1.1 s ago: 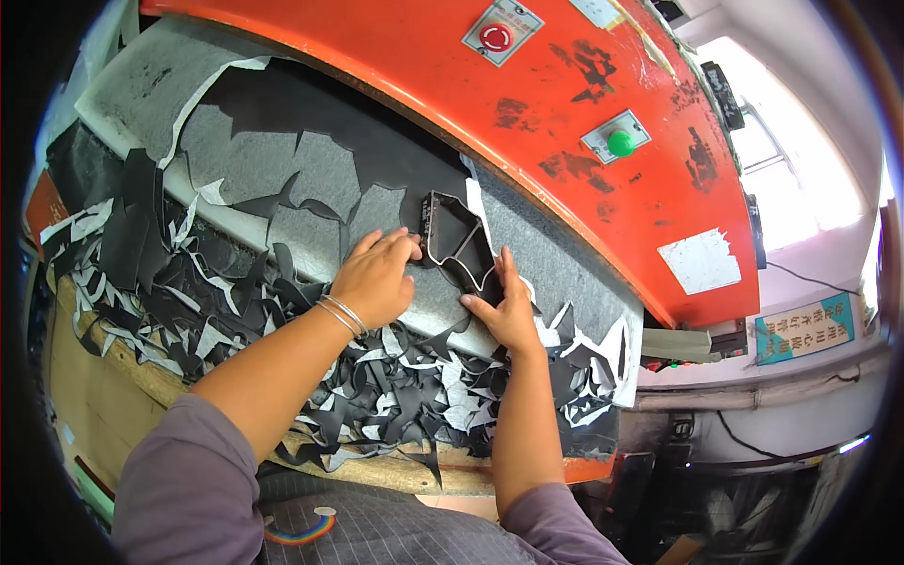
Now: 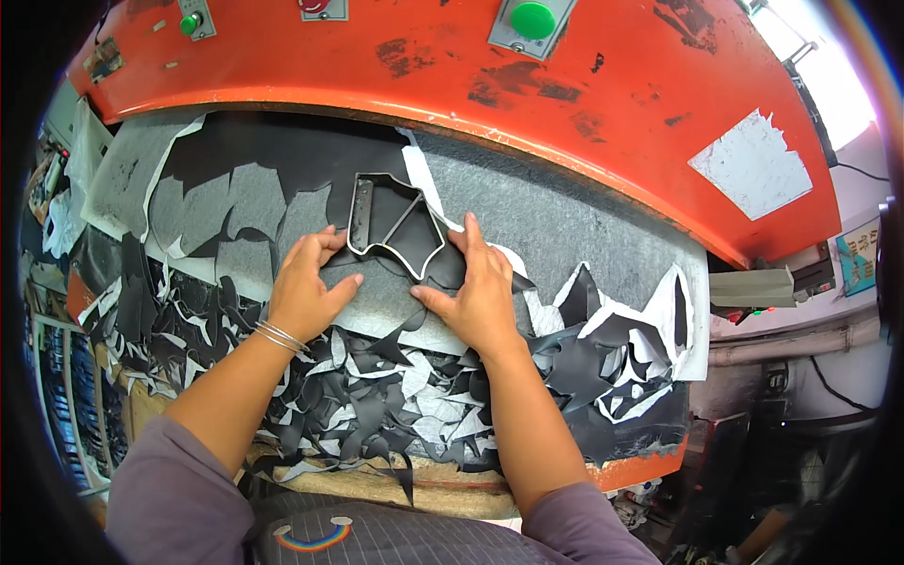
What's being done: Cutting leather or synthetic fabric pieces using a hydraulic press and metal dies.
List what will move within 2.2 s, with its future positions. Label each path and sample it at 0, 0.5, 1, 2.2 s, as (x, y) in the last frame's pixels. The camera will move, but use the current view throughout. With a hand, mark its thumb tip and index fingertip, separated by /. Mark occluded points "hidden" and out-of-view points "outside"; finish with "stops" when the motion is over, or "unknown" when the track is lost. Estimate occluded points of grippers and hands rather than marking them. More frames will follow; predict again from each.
left hand: (352, 279)/(335, 246) (358, 256)/(339, 210) (350, 261)/(342, 217) (276, 265)/(273, 217)
right hand: (419, 294)/(473, 217) (426, 276)/(458, 216) (423, 278)/(454, 217) (385, 291)/(433, 231)

